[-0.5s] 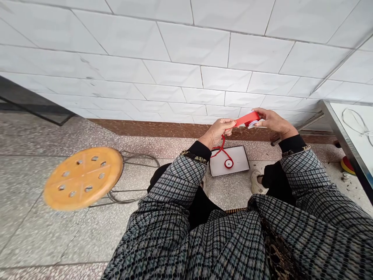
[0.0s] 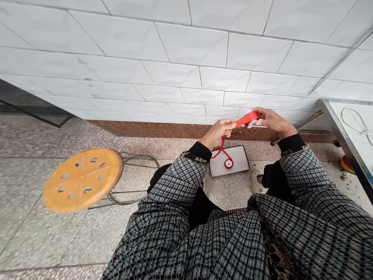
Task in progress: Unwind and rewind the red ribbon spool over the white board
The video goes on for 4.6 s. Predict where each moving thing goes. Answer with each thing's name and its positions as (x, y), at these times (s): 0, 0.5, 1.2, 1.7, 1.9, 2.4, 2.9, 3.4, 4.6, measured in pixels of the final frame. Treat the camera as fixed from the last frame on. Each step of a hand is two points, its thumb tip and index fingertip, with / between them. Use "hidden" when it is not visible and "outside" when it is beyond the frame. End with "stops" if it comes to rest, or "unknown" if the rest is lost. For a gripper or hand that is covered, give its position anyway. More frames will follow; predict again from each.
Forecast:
white spool of red ribbon: (252, 118) (252, 115) (244, 118) (248, 123) (250, 124) (251, 122) (250, 126) (252, 122) (250, 117)
right hand: (252, 125)/(247, 114) (255, 119)/(247, 110) (249, 122)/(240, 117) (247, 130)/(244, 120) (249, 131)/(246, 122) (250, 130)/(249, 121) (248, 133)/(248, 126) (250, 129)/(249, 120) (253, 120)/(248, 114)

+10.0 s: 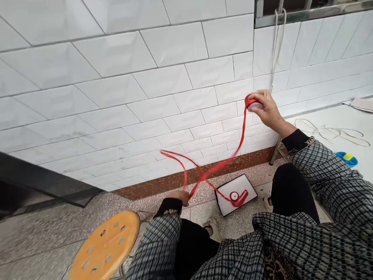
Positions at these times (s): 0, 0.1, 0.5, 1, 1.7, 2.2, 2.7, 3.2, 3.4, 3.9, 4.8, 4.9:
white spool of red ribbon: (254, 102) (248, 108) (229, 129) (233, 140) (239, 146) (240, 147) (240, 152) (241, 150) (241, 149) (241, 149) (241, 142) (239, 143)
right hand: (247, 109)/(245, 100) (243, 115)/(240, 108) (230, 139)/(221, 134) (233, 146)/(227, 143) (239, 151)/(233, 143) (242, 155)/(236, 138) (243, 161)/(234, 144) (242, 157)/(236, 140) (241, 157)/(235, 139) (240, 156)/(235, 139) (240, 144)/(237, 133) (239, 146)/(237, 133)

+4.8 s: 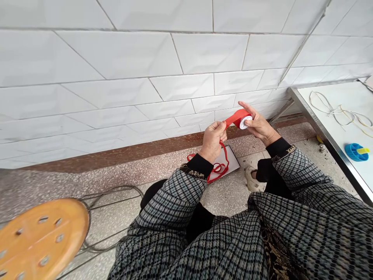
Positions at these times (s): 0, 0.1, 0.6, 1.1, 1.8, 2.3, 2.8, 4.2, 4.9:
white spool of red ribbon: (243, 119) (241, 120) (241, 120) (241, 116) (233, 117) (232, 135) (230, 136) (233, 123) (237, 121)
left hand: (230, 117)/(221, 131) (225, 114)/(217, 129) (225, 115)/(217, 128) (237, 119)/(230, 129) (231, 119)/(228, 120) (233, 134)/(231, 136) (224, 125)/(215, 135) (223, 132)/(222, 135) (225, 130)/(222, 126)
right hand: (244, 123)/(236, 102) (241, 125)/(235, 103) (239, 125)/(234, 104) (244, 119)/(234, 97) (238, 116)/(226, 102) (235, 145)/(226, 131) (231, 145)/(228, 133) (236, 128)/(230, 119) (240, 125)/(232, 117)

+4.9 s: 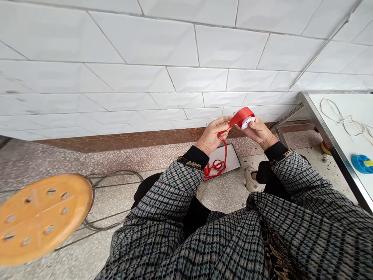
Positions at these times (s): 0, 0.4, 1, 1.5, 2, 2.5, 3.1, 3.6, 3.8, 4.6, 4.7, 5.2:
white spool of red ribbon: (245, 118) (243, 120) (234, 126) (237, 124) (233, 129) (235, 125) (238, 119) (236, 115) (234, 114) (228, 126) (228, 129) (233, 133)
left hand: (232, 126)/(230, 122) (229, 122)/(223, 123) (215, 115)/(208, 121) (216, 122)/(204, 126) (212, 117)/(203, 122) (212, 121)/(203, 125) (221, 122)/(214, 127) (231, 119)/(225, 124) (228, 119)/(225, 122) (224, 129)/(218, 131) (225, 130)/(218, 133) (224, 134)/(221, 134)
right hand: (249, 123)/(241, 115) (245, 126)/(238, 114) (232, 136)/(232, 122) (234, 131)/(234, 118) (231, 138)/(231, 125) (233, 133)/(233, 119) (237, 124)/(234, 113) (240, 118)/(236, 114) (238, 119)/(234, 116) (228, 134)/(227, 120) (229, 137)/(228, 123) (233, 142)/(228, 130)

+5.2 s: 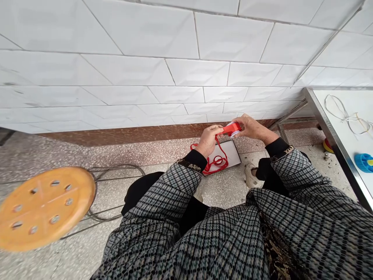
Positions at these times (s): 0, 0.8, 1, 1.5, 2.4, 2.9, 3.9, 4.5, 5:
white spool of red ribbon: (234, 129) (233, 126) (234, 124) (233, 124) (234, 128) (237, 131) (241, 128) (239, 125) (236, 124)
left hand: (225, 130)/(221, 131) (227, 128)/(216, 132) (227, 126)/(218, 131) (227, 125)/(222, 129) (228, 131)/(222, 133) (230, 137)/(227, 133) (229, 137)/(219, 143) (232, 132)/(223, 137) (230, 131)/(226, 136)
right hand: (233, 139)/(229, 127) (233, 134)/(231, 121) (234, 132)/(231, 118) (234, 130)/(229, 119) (233, 136)/(228, 124) (238, 140)/(232, 128) (244, 137)/(236, 125) (244, 132)/(235, 118) (243, 130)/(229, 114)

